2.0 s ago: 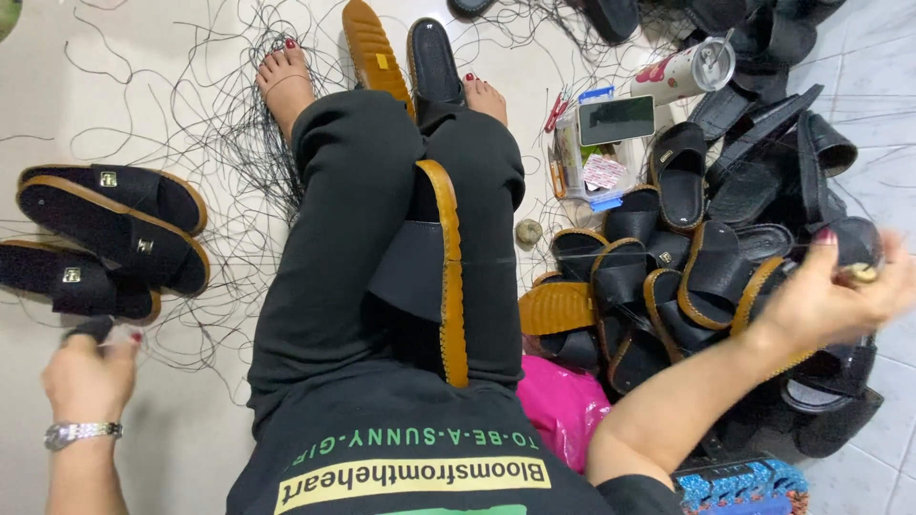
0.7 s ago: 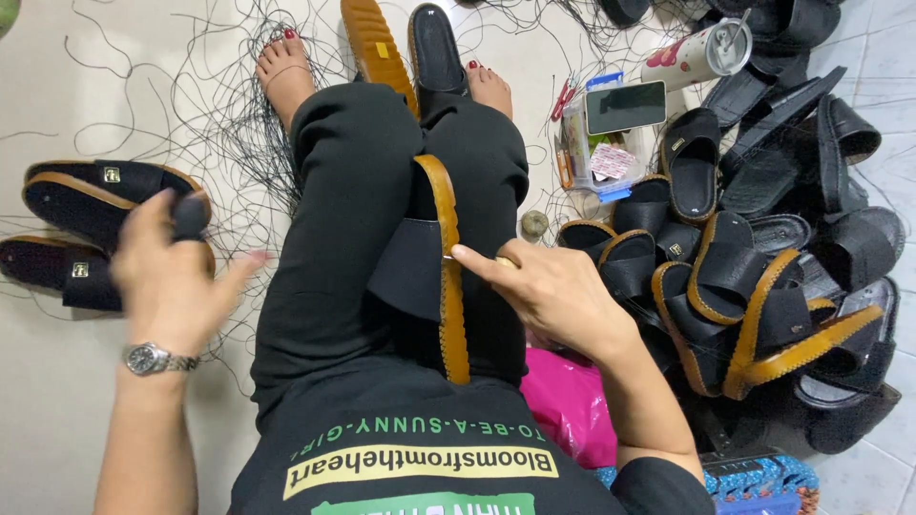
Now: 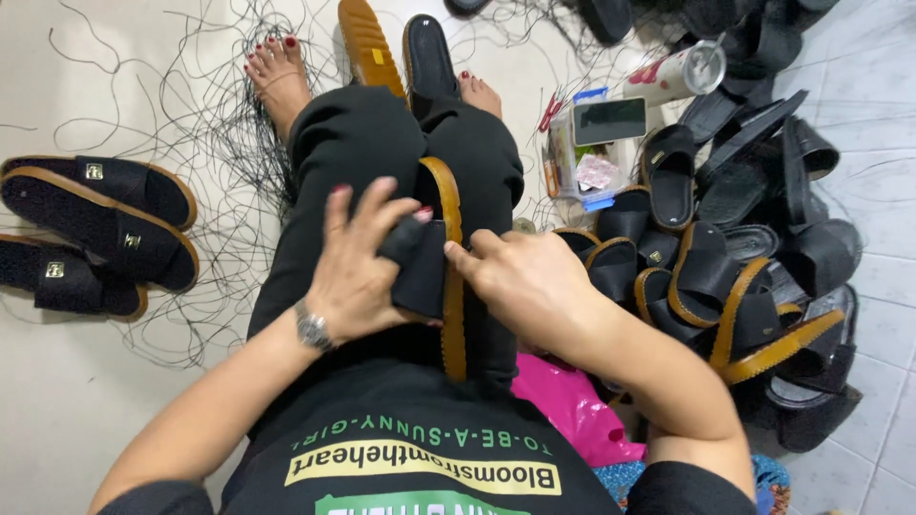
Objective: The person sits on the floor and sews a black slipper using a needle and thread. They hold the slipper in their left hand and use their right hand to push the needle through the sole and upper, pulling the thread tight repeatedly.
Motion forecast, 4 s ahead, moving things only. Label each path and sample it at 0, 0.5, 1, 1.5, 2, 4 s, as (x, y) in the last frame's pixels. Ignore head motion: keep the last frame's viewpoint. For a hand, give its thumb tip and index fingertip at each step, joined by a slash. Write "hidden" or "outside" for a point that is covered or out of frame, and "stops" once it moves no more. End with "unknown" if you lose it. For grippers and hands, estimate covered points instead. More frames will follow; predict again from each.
wooden-handled sewing awl: (522, 257) (544, 257) (479, 254) (505, 276) (490, 263) (784, 255)
left hand: (435, 302)/(420, 232) (387, 343)/(391, 324) (403, 319)/(397, 318) (389, 318)/(372, 333) (385, 313)/(387, 307) (303, 314)/(314, 287)
right hand: (478, 264)/(456, 250) (445, 291)/(429, 264) (481, 269)/(464, 249) (546, 299)/(511, 269) (503, 277)/(469, 257) (775, 234)/(778, 199)

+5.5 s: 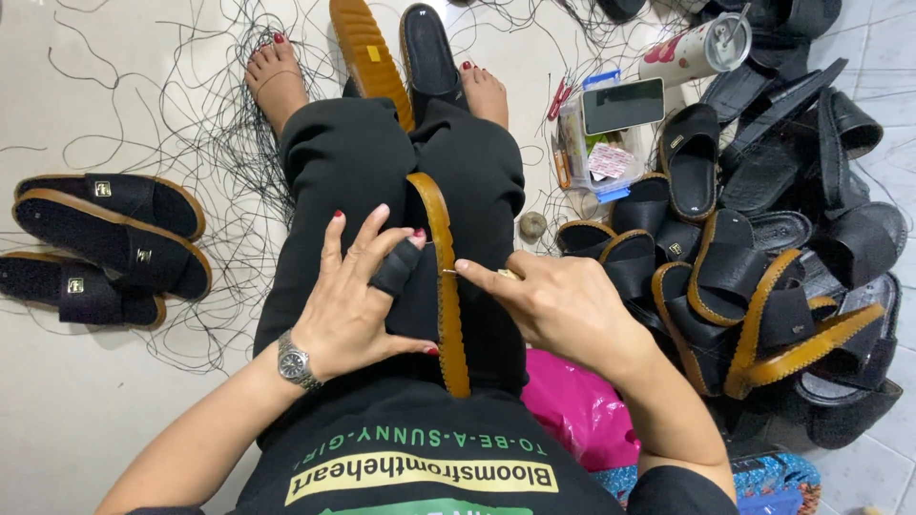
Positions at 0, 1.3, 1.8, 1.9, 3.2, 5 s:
wooden-handled sewing awl: (505, 275) (515, 293) (515, 293) (542, 301) (507, 280) (513, 290)
left hand: (435, 354)/(393, 298) (372, 394)/(377, 399) (384, 363)/(389, 350) (386, 343)/(390, 342) (393, 348)/(333, 317) (78, 158)/(7, 108)
right hand: (498, 287)/(459, 262) (403, 392)/(394, 351) (395, 361)/(384, 355) (434, 316)/(427, 299) (502, 288)/(462, 263) (499, 297)/(467, 274)

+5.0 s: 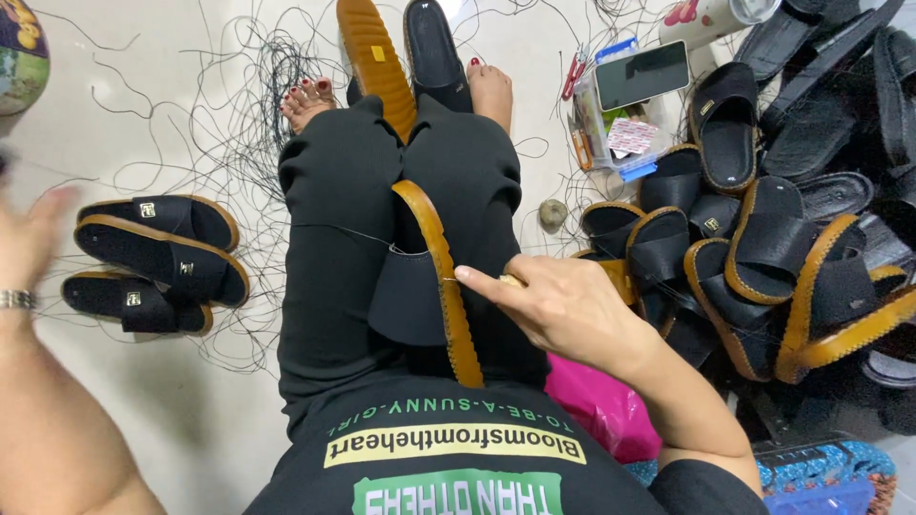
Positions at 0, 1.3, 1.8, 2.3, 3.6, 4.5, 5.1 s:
black slipper with tan sole: (431, 286) (431, 290) (427, 289) (436, 267) (440, 288) stops
wooden-handled sewing awl: (508, 282) hidden hidden (466, 302) (527, 324) (489, 293) (505, 305)
black sewing thread: (358, 233) hidden (469, 270) (472, 262) (483, 294) (468, 275) (379, 249)
left hand: (112, 186)/(51, 147) (435, 232)/(419, 184) (367, 296)/(366, 285) (405, 275)/(371, 282) (394, 265)/(407, 246) (377, 253)/(385, 237) (344, 256)/(367, 220)
right hand: (499, 290)/(462, 269) (456, 303)/(449, 275) (480, 324)/(449, 282) (470, 330)/(433, 293) (541, 369)/(516, 302) (494, 279)/(486, 287) (470, 303)/(468, 265)

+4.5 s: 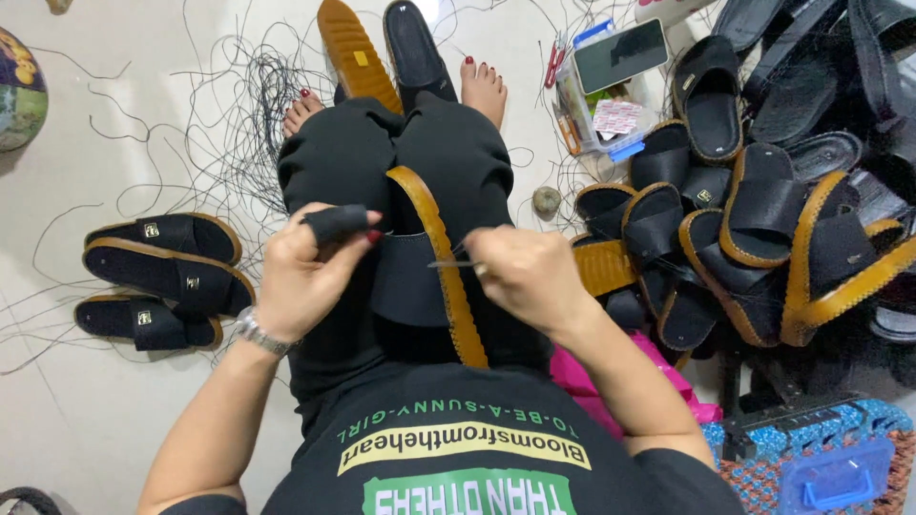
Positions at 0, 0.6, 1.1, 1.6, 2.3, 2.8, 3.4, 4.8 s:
wooden-handled sewing awl: (479, 265) (496, 273) (512, 247) (505, 246) (500, 254) (496, 261) (483, 274) (539, 293)
black sewing thread: (458, 250) (368, 230) (456, 248) (413, 233) (347, 230) hidden hidden (478, 264)
left hand: (368, 236)/(373, 219) (335, 240)/(354, 203) (369, 234)/(395, 250) (372, 183)/(401, 176) (130, 199)/(139, 215) (402, 210)/(398, 155) (427, 202)/(393, 173) (396, 243)/(413, 216)
right hand: (484, 252)/(477, 261) (462, 275)/(456, 238) (470, 245)/(472, 248) (459, 243)/(465, 249) (555, 249)/(530, 217) (490, 277)/(446, 246) (502, 296)/(452, 246) (564, 331)/(542, 280)

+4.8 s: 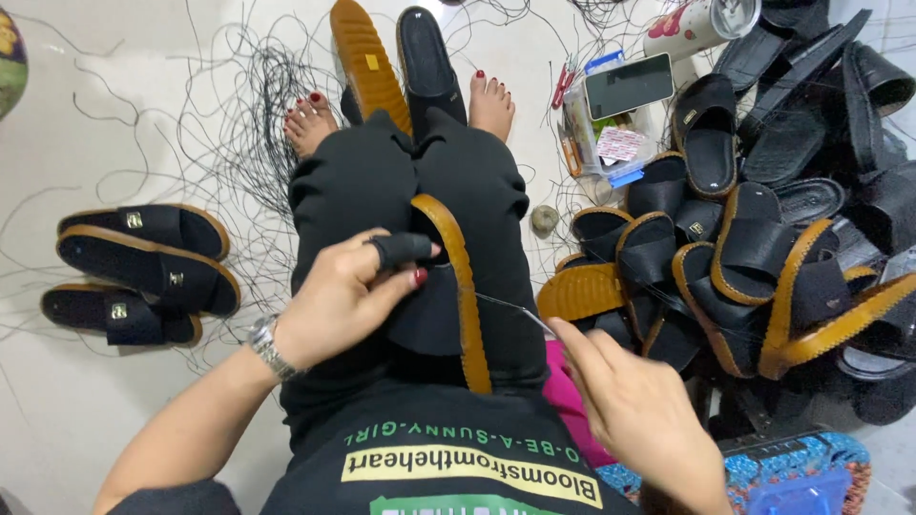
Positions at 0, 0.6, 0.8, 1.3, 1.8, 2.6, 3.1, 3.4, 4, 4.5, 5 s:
wooden-handled sewing awl: (551, 330) (544, 309) (554, 302) (515, 321) (513, 304) (512, 297) (499, 295) (492, 294) (475, 292) (496, 296) (516, 300)
black sewing thread: (495, 300) (498, 285) (486, 278) (401, 274) (423, 264) hidden hidden hidden (425, 255) (460, 273) (496, 290)
left hand: (417, 276)/(436, 250) (409, 271)/(416, 238) (342, 233)/(325, 231) (380, 291)/(358, 290) (367, 223)/(399, 220) (449, 242)/(443, 205) (453, 244)/(438, 197) (448, 239)/(422, 200) (407, 272)/(413, 249) (459, 318)/(423, 282) (413, 273)/(385, 209)
right hand: (574, 371)/(554, 318) (548, 298)/(525, 281) (582, 278)/(565, 263) (495, 309)/(486, 283) (475, 298)/(475, 303) (525, 322)/(474, 273) (504, 322)/(471, 276) (462, 307)/(463, 272) (474, 305)/(436, 278) (541, 353)/(483, 283) (481, 303)/(481, 295)

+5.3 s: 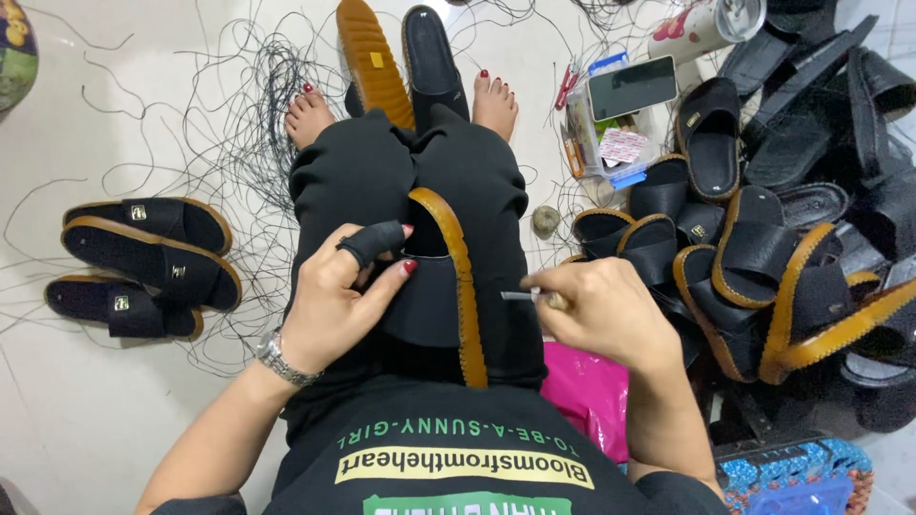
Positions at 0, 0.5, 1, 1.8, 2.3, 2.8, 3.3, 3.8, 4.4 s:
wooden-handled sewing awl: (548, 299) (530, 293) (511, 287) (513, 281) (498, 291) (474, 292) (472, 287) (515, 287) (799, 275)
black sewing thread: (510, 293) (495, 273) (449, 259) (382, 238) (398, 245) (414, 251) (429, 257) (466, 260) (511, 263)
left hand: (406, 265)/(403, 229) (105, 193)/(65, 162) (375, 283)/(359, 303) (239, 168)/(193, 153) (437, 219)/(424, 189) (379, 266)/(352, 252) (409, 279)/(420, 266) (386, 246)/(390, 222) (204, 196)/(173, 207)
right hand: (541, 314)/(520, 301) (885, 206)/(872, 222) (476, 265)/(478, 275) (503, 289)/(468, 260) (504, 310)/(464, 265) (486, 306)/(428, 273) (483, 310)/(434, 279) (491, 282)/(493, 261) (773, 231)/(762, 230)

